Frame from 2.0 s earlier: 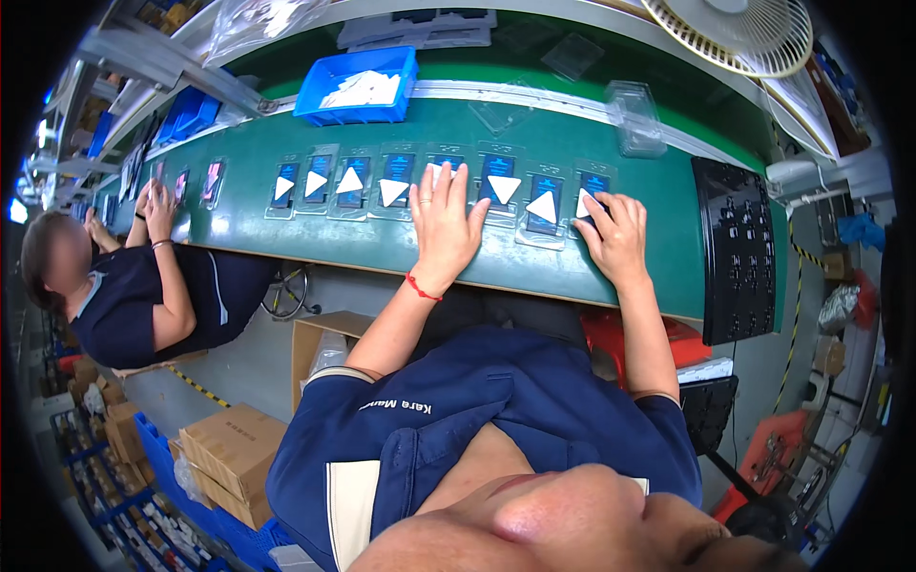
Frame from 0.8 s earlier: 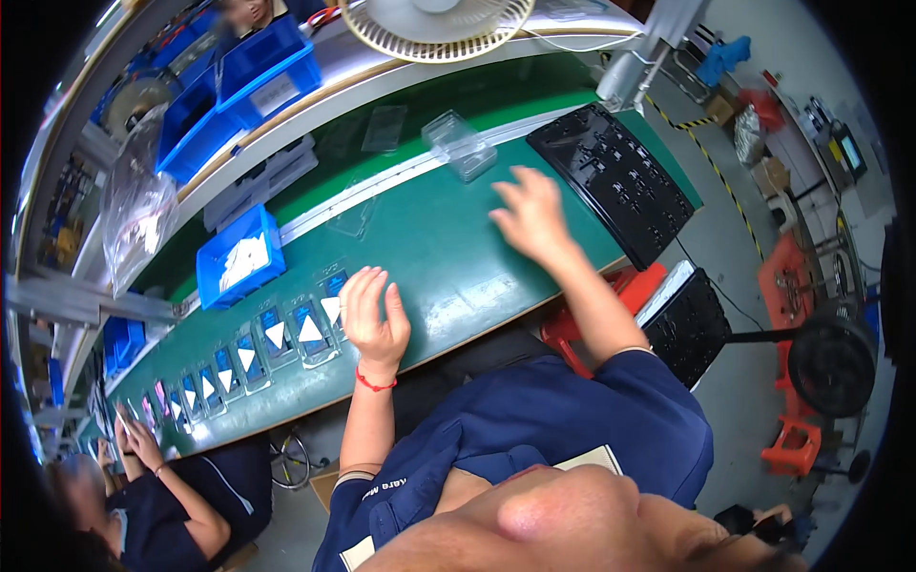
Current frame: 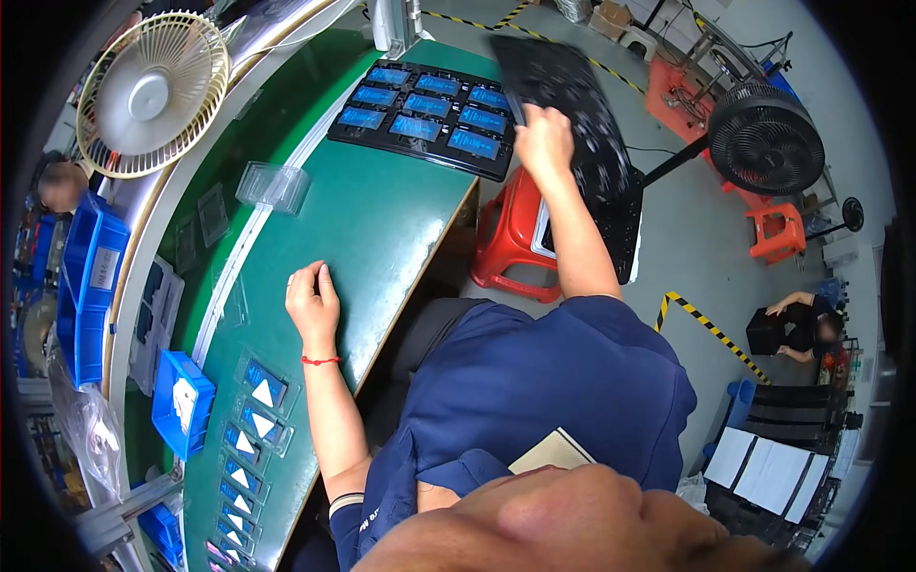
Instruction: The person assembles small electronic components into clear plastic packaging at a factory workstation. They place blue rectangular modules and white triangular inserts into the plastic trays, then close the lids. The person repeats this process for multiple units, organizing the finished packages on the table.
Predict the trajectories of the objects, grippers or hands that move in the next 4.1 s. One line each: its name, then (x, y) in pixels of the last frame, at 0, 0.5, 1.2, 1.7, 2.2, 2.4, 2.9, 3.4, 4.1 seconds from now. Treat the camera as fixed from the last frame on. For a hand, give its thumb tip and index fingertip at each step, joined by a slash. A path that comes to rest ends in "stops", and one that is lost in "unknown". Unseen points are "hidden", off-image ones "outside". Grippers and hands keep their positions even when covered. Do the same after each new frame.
black plastic tray: (570, 122) (604, 203) (555, 210) stops
clear plastic tray: (272, 186) (272, 186) (272, 186) (275, 182) (274, 162) (260, 172) (250, 267) (259, 275) (269, 275)
left hand: (322, 267)/(321, 266) (319, 267)/(317, 265) (323, 265)/(322, 263) (312, 261)/(312, 261) (312, 262)/(313, 261) (310, 260)/(309, 259) (267, 270)/(273, 278) (263, 275)/(273, 285) (267, 276)/(278, 285)
right hand: (521, 127)/(529, 115) (558, 189)/(570, 187) (378, 136)/(388, 103) (293, 201)/(283, 149) (288, 184)/(283, 131) (277, 194)/(270, 139) (282, 287)/(248, 243) (279, 277)/(258, 251) (282, 265)/(270, 257)

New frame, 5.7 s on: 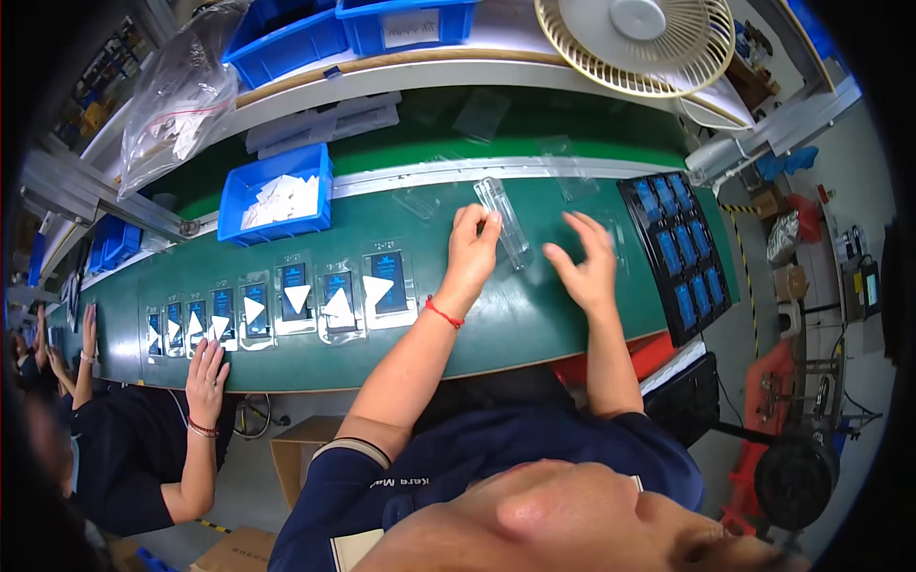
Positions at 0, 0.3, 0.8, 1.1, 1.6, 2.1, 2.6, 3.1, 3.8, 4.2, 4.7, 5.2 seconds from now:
packaged blue module with white triangle: (338, 300) (338, 300) (338, 300) (338, 300) (338, 300) (338, 300) (338, 300) (280, 316) (247, 315) stops
packaged blue module with white triangle: (386, 283) (386, 283) (386, 283) (386, 283) (386, 283) (386, 283) (386, 283) (316, 295) (279, 293) stops
clear plastic tray: (502, 222) (516, 230) (500, 241) (474, 259) (483, 255) stops
clear plastic tray: (601, 240) (619, 248) (619, 248) (619, 248) (619, 248) (619, 248) hidden hidden (612, 244) (606, 252) (608, 262) (608, 262)
clear plastic tray: hidden (543, 233) (580, 259) stops
clear plastic tray: hidden hidden hidden (510, 238) (524, 231) (542, 231) (536, 242) (529, 253) stops
clear plastic tray: (426, 192) (426, 192) (426, 192) (426, 192) (418, 192) (405, 235) (438, 260) (438, 260) (425, 248) (422, 255) stops
left hand: (495, 216)/(491, 227) (505, 214)/(504, 225) (489, 224)/(485, 239) (451, 241)/(450, 256) (437, 236)/(429, 203) (411, 240)/(394, 241) (428, 255)/(435, 241) (351, 310)/(316, 284) (485, 297)/(469, 254) (475, 307)/(466, 269) (428, 282)/(417, 262) (422, 278)/(417, 272)
right hand: (551, 250)/(575, 215) (532, 235)/(544, 215) (491, 249)/(496, 228) (494, 253)/(519, 227) (469, 278)/(486, 249) (487, 260)/(502, 236) (581, 264)/(597, 245) (579, 256)/(612, 229) (609, 253)/(634, 229) (596, 264)/(627, 245) (682, 268)/(696, 256) (705, 280)/(717, 271)

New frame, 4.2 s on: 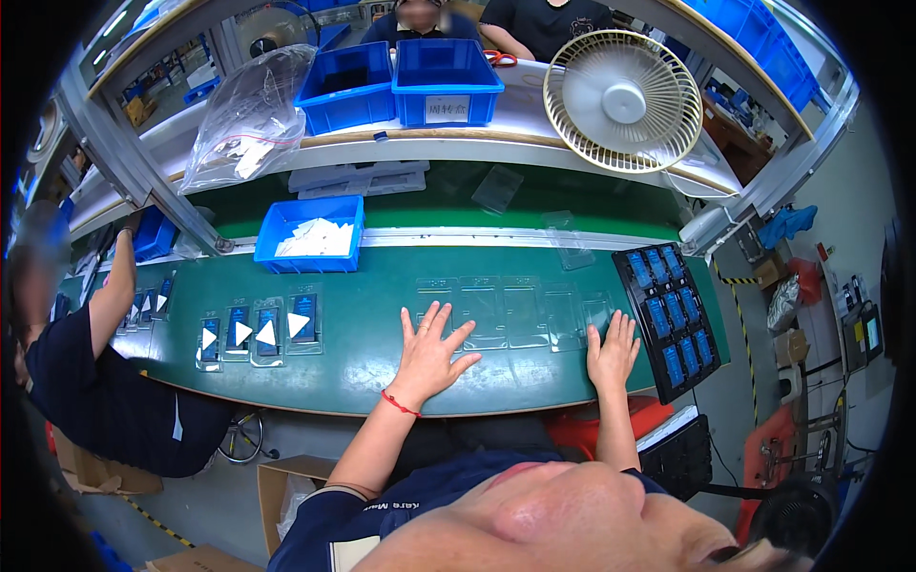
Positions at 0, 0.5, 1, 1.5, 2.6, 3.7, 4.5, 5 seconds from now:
blue rectangular module: (703, 347) (702, 344) (701, 341) (687, 346) hidden (654, 313) (453, 352) (436, 319)
blue rectangular module: (688, 356) (688, 356) (688, 356) hidden hidden hidden hidden (399, 351)
blue rectangular module: hidden hidden hidden hidden hidden hidden (426, 344) (369, 342)
left hand: (477, 358)/(473, 324) (438, 330)/(430, 312) (433, 326)/(429, 321) (431, 326)/(429, 324) (431, 326)/(428, 325) (434, 325)/(432, 324) (454, 369)/(456, 343) (400, 360)/(403, 343)
right hand: (591, 329)/(622, 313) (673, 333)/(686, 321) (697, 345)/(709, 337) (679, 354)/(693, 346) (675, 319)/(688, 319) (644, 311)/(667, 300) (448, 344)/(441, 323) (436, 316)/(445, 291)

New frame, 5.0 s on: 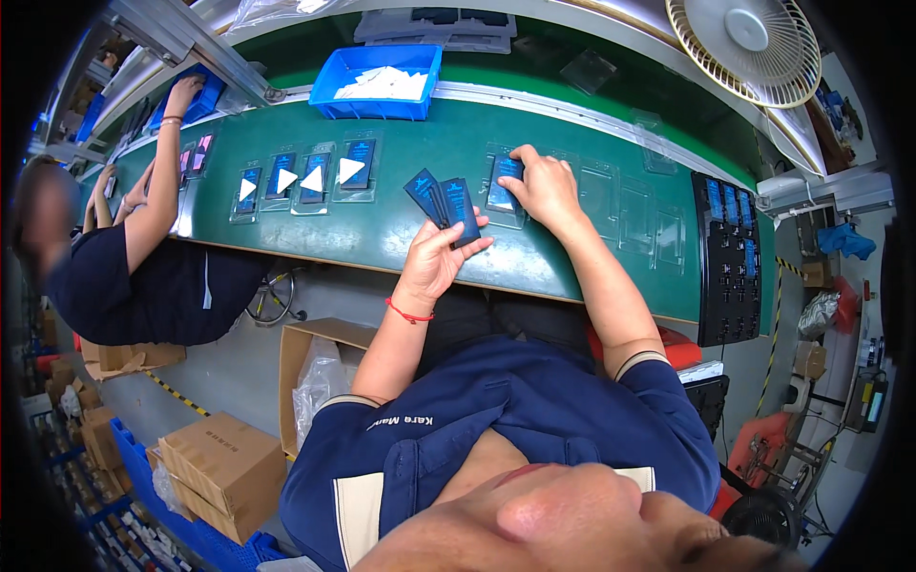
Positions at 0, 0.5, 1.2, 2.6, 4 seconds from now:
blue rectangular module: (458, 210) (467, 209) (552, 191) (537, 180) (537, 180)
blue rectangular module: hidden hidden (516, 217) (589, 198) (563, 207)
blue rectangular module: (438, 203) (441, 205) (503, 207) (573, 228) (618, 219)
blue rectangular module: (426, 196) (424, 198) (488, 198) (548, 216) (605, 244)
left hand: (458, 220)/(464, 203) (465, 219)/(470, 202) (524, 228)/(527, 204) (577, 246)/(578, 224) (609, 265)/(616, 257)
right hand: (503, 182)/(517, 158) (505, 182)/(512, 157) (553, 193)/(560, 169) (596, 205)/(606, 188) (620, 239)/(622, 228)

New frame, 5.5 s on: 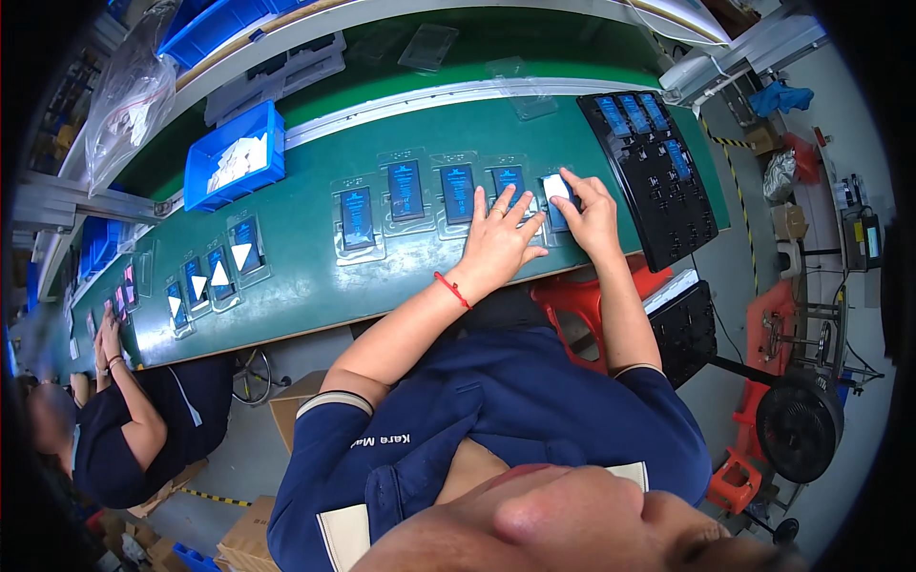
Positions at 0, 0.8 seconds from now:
clear plastic tray: (558, 204) (535, 178)
blue rectangular module: (558, 202) (532, 173)
left hand: (543, 254)/(543, 217) (445, 211)/(399, 171)
right hand: (557, 200)/(564, 172) (530, 174)/(531, 152)

